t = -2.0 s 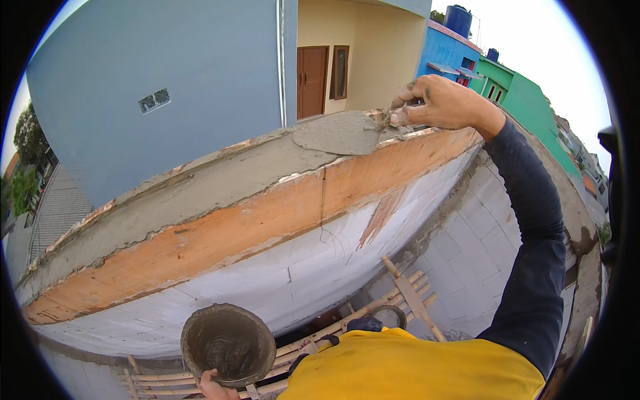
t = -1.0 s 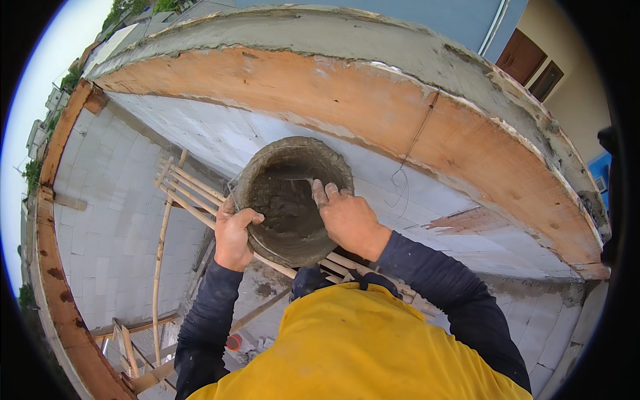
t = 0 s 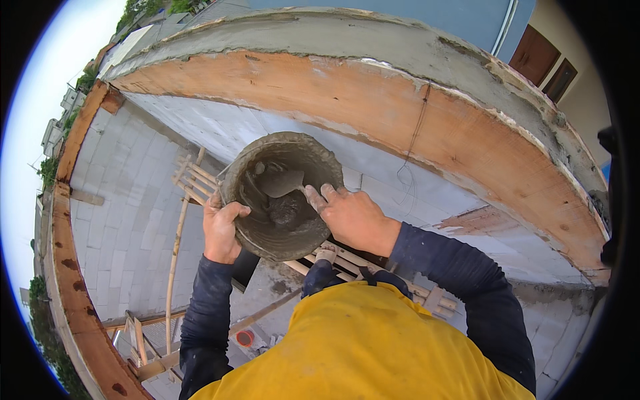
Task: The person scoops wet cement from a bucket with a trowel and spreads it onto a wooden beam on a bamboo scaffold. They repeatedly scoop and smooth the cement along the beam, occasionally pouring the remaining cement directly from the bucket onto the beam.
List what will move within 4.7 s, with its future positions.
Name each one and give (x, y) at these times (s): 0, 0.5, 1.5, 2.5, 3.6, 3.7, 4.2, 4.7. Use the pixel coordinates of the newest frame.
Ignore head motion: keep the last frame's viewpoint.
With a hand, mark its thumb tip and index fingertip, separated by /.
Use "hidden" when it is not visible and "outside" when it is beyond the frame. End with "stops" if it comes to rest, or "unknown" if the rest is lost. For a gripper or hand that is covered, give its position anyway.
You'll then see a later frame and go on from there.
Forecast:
cement-coated black bucket: (281, 196) (279, 195) (306, 215) (282, 218) (284, 202) stops
metal trowel with wooden handle: (295, 186) (292, 178) (306, 234) (529, 94) (557, 144) (546, 132) (533, 109) (523, 117)
left hand: (242, 208)/(240, 184) (240, 211)/(239, 186) (276, 221)/(279, 184) (235, 239)/(233, 239) (243, 215)/(245, 208) (243, 213)/(245, 207) (242, 217)/(243, 210) (239, 211)/(242, 206)
right hand: (334, 215)/(314, 184) (329, 210)/(314, 179) (322, 249)/(329, 243) (561, 158)/(564, 126) (590, 167)/(597, 196) (583, 150)/(592, 185) (575, 124)/(579, 132) (563, 139)/(560, 130)

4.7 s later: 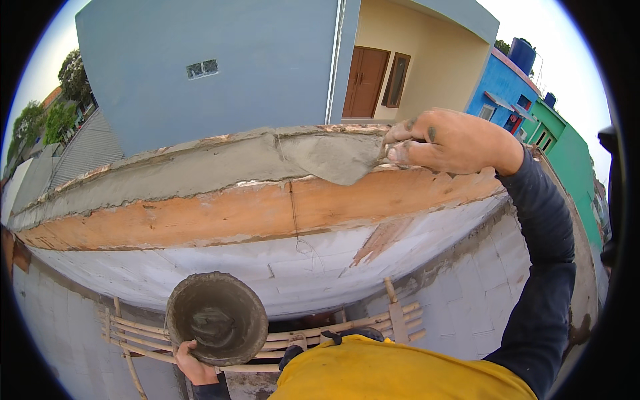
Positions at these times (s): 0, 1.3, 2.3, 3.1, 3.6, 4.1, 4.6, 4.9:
cement-coated black bucket: (217, 319) (218, 320) (216, 311) (221, 314) (214, 317) (198, 315) stops
metal trowel with wooden handle: (365, 156) (309, 153) (307, 203) (216, 224) (140, 215) (207, 294) (203, 318) (185, 314)
left hand: (189, 344)/(189, 339) (195, 343)/(191, 338) (192, 327)/(191, 322) (203, 336)/(201, 329) (192, 337)/(188, 328) (182, 344)/(171, 328) (174, 344)/(163, 328) (169, 336)/(160, 321)
right hand: (400, 151)/(399, 141) (331, 142)/(363, 143) (303, 174)/(348, 234) (210, 256)/(229, 223) (143, 241)/(178, 238) (241, 307)/(227, 292) (247, 317)/(216, 306) (231, 324)/(204, 308)

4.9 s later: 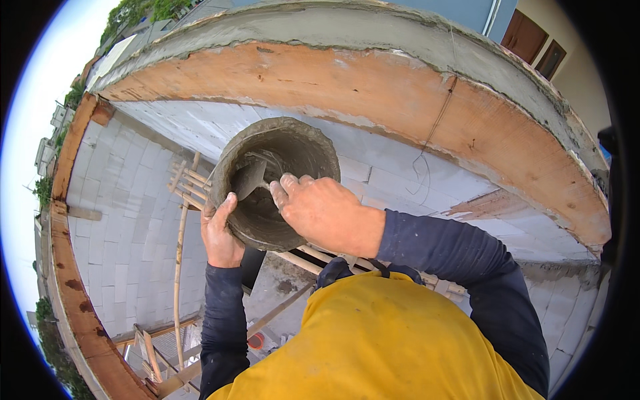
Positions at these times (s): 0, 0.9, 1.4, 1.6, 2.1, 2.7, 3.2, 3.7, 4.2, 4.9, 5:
cement-coated black bucket: (275, 183) (258, 197) (261, 195) (261, 194) (288, 201) (278, 208) (258, 254) (287, 319) (314, 317) (297, 252) (298, 252)
metal trowel with wooden handle: (260, 182) (285, 210) (259, 170) (288, 186) (306, 203) (341, 219) (578, 149) (483, 202) (419, 227) (465, 255) (462, 257)
left hand: (231, 199)/(229, 182) (215, 203)/(213, 182) (219, 203)/(213, 184) (222, 203)/(217, 182) (271, 212)/(268, 164) (228, 226)/(234, 215) (235, 271)/(240, 264) (280, 340)/(277, 340) (312, 329)/(308, 331) (295, 270)/(288, 273) (295, 270)/(287, 275)
right hand: (305, 211)/(284, 183) (319, 212)/(288, 195) (313, 196)/(285, 171) (321, 203)/(299, 178) (325, 216)/(330, 211) (374, 225)/(360, 225) (591, 206)/(597, 168) (594, 167)/(575, 134) (433, 238)/(437, 237) (474, 268)/(475, 265) (472, 272)/(470, 267)

